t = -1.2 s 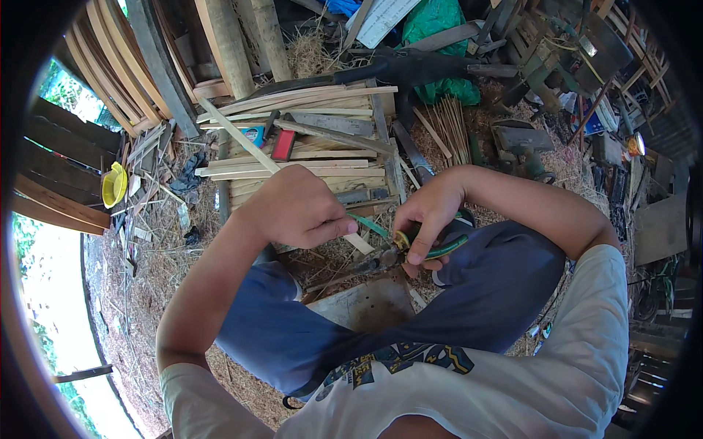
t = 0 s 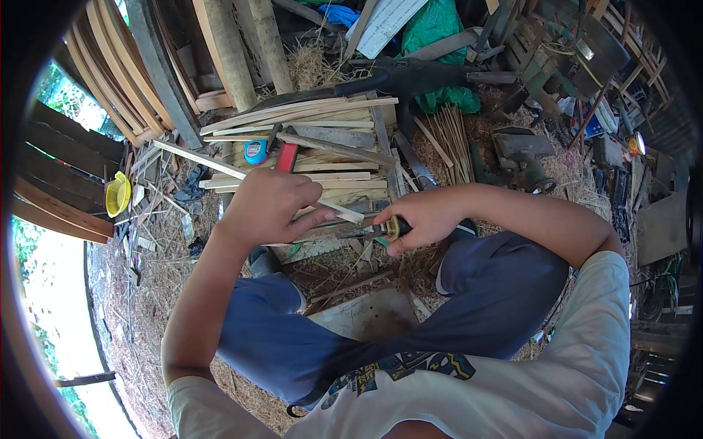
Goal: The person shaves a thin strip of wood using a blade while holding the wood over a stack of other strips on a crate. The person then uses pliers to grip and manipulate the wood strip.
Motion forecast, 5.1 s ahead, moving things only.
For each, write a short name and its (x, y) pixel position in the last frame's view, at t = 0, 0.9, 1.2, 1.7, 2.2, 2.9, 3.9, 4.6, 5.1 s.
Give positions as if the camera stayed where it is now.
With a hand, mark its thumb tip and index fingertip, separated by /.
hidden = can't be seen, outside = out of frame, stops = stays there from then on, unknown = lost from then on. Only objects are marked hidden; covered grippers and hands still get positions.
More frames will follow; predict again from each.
thin pale wood strip: (246, 177) (203, 204) (206, 206) (217, 201) (221, 203) (234, 207) (237, 218) (238, 223) (238, 225)
pliers with green and yellow handles: (388, 228) (388, 229) (392, 205) (386, 198) (380, 196) (379, 198) (381, 191) stops
left hand: (330, 209)/(300, 204) (277, 147)/(262, 166) (273, 154)/(259, 175) (295, 165)/(276, 183) (298, 171)/(278, 187) (316, 183)/(295, 196) (312, 175)/(296, 189) (313, 177)/(300, 191) (318, 183)/(302, 191)
right hand: (389, 253)/(376, 220) (403, 232)/(396, 216) (386, 218)/(393, 205) (373, 205)/(369, 212) (378, 207)/(359, 213) (378, 215)/(360, 219) (373, 200)/(362, 213) (369, 201)/(363, 210) (365, 205)/(370, 202)

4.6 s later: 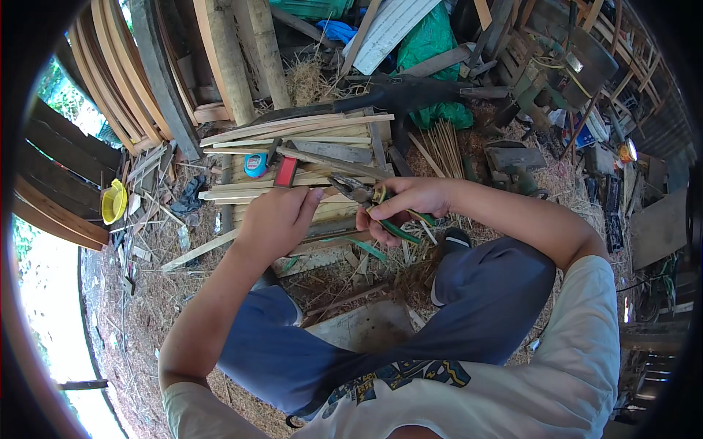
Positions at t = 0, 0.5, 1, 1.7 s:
right hand: (369, 213)/(362, 222) (364, 217)/(369, 215) (368, 208)/(368, 212) (388, 204)/(368, 216)

